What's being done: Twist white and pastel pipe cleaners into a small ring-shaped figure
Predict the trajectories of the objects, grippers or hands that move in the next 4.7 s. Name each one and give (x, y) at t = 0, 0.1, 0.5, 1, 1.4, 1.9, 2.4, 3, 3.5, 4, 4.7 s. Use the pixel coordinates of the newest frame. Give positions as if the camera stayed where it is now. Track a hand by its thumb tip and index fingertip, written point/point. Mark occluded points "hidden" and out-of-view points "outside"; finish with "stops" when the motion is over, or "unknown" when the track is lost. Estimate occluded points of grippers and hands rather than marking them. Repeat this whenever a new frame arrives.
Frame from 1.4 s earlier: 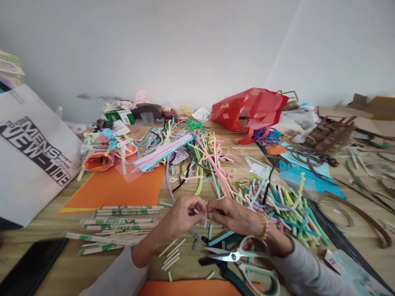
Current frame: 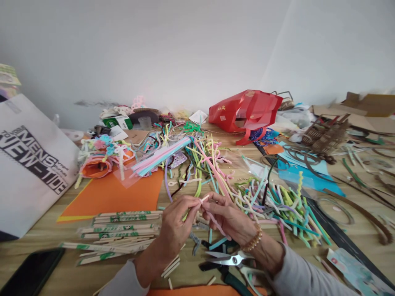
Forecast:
pink pipe cleaner: (210, 215) (210, 215) (202, 206) (202, 211) (201, 213) (197, 214) (199, 215) (204, 220) (203, 206) (210, 214) (205, 211)
short wooden stick: (204, 199) (205, 199) (207, 200) (209, 201) (209, 203) (207, 208) (208, 210) (213, 222) (204, 199) (206, 200) (210, 202)
left hand: (198, 206)/(202, 208) (198, 206)/(202, 209) (200, 205)/(200, 210) (204, 202)/(203, 212) (204, 202)/(202, 218) (203, 204)/(195, 220) (203, 204)/(203, 221) (209, 220)/(205, 235) (198, 210)/(198, 216) (200, 210)/(201, 219) (205, 204)/(205, 215)
right hand: (204, 205)/(205, 205) (204, 205)/(205, 206) (203, 206)/(206, 208) (203, 204)/(205, 207) (202, 208)/(204, 209) (205, 211)/(205, 215) (208, 211)/(209, 218) (211, 218)/(213, 222) (205, 202)/(211, 215) (205, 207)/(205, 209) (205, 207)/(208, 212)

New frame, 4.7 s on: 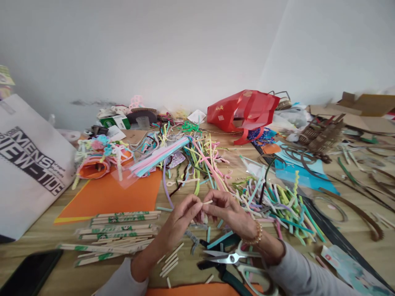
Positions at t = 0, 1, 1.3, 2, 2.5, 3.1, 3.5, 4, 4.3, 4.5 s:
pink pipe cleaner: (202, 211) (195, 219) (197, 218) (204, 207) (201, 207) (198, 210) (199, 211) (197, 214) (196, 221) (199, 219)
short wooden stick: (207, 202) (205, 211) (206, 210) (203, 203) (201, 199) (204, 201) (205, 201) (203, 205) (206, 214) (207, 214)
left hand: (202, 204)/(203, 214) (201, 208)/(195, 222) (200, 206)/(198, 222) (204, 214)/(204, 219) (195, 210)/(198, 212) (200, 204)/(199, 219) (201, 203)/(202, 217) (201, 202)/(196, 221) (205, 210)/(198, 230) (204, 211)/(202, 226)

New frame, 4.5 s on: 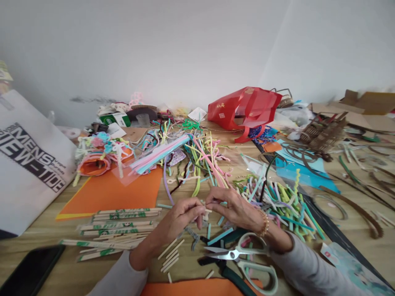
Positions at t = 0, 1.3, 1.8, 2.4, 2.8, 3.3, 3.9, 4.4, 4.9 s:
pink pipe cleaner: (200, 216) (206, 204) (213, 212) (206, 206) (204, 205) (201, 210) (199, 218) (202, 220) (202, 211)
short wooden stick: (207, 211) hidden (205, 201) (207, 202) (207, 201) (206, 200) (208, 212) (210, 216) hidden
left hand: (204, 208)/(203, 223) (196, 211)/(204, 205) (199, 213)/(206, 208) (200, 212)/(206, 208) (200, 209)/(203, 211) (204, 201)/(203, 217) (206, 210)/(200, 226) (207, 215)/(207, 226) (204, 213)/(202, 223)

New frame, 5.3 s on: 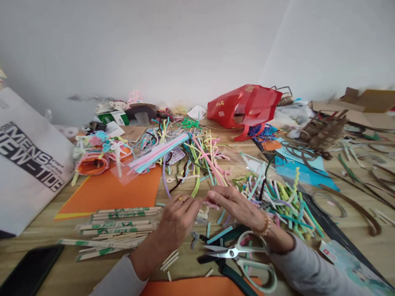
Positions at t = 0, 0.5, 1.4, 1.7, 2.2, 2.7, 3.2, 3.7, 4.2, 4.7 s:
pink pipe cleaner: (207, 204) (211, 212) (202, 203) (199, 207) (199, 206) (202, 209) (203, 205) (201, 199) (199, 201) (196, 212)
short wooden stick: hidden hidden (204, 199) (204, 201) (202, 199) (205, 209) hidden hidden hidden hidden
left hand: (197, 208)/(201, 207) (197, 210)/(205, 204) (200, 204)/(202, 210) (204, 200)/(202, 212) (200, 198)/(201, 210) (204, 207)/(203, 216) (200, 205)/(200, 209) (194, 205)/(199, 202) (196, 204)/(200, 206) (204, 205)/(203, 218)
right hand: (209, 195)/(215, 211) (204, 204)/(203, 209) (202, 204)/(203, 207) (203, 204)/(204, 208) (202, 207)/(202, 209) (206, 203)/(204, 207) (206, 206)/(206, 210) (200, 198)/(205, 206) (201, 205)/(201, 208) (202, 210)/(206, 215)

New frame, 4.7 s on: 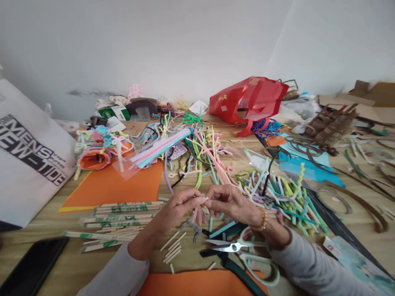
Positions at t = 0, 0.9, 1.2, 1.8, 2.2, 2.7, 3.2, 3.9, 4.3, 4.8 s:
pink pipe cleaner: (199, 206) (201, 214) (206, 213) (204, 198) (200, 195) (201, 197) (202, 194) (202, 192) (202, 192) (200, 199)
left hand: (207, 200)/(206, 213) (208, 210)/(206, 221) (210, 218)/(204, 231) (202, 204)/(202, 206) (200, 198)/(200, 202) (203, 200)/(203, 199) (203, 196)/(204, 201) (205, 202)/(207, 194) (203, 195)/(204, 192) (207, 200)/(205, 200)
right hand: (205, 204)/(209, 210) (209, 211)/(208, 214) (210, 214)/(211, 216) (207, 201)/(204, 204) (202, 198)/(204, 199) (204, 200)/(205, 200) (206, 195)/(204, 195) (209, 192)/(209, 193) (208, 192)/(209, 194) (207, 195)/(206, 198)

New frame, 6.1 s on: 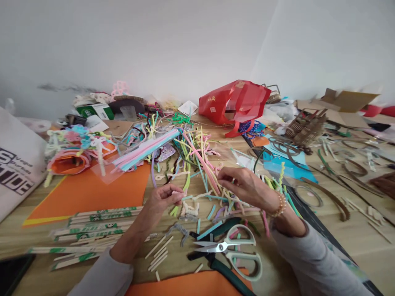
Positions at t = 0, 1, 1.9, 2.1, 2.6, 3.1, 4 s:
right hand: (220, 182)/(219, 187) (234, 195)/(234, 198) (245, 184)/(242, 185) (246, 183)/(250, 190) (248, 188)/(247, 187) (248, 185)/(248, 190) (266, 178)/(266, 181)

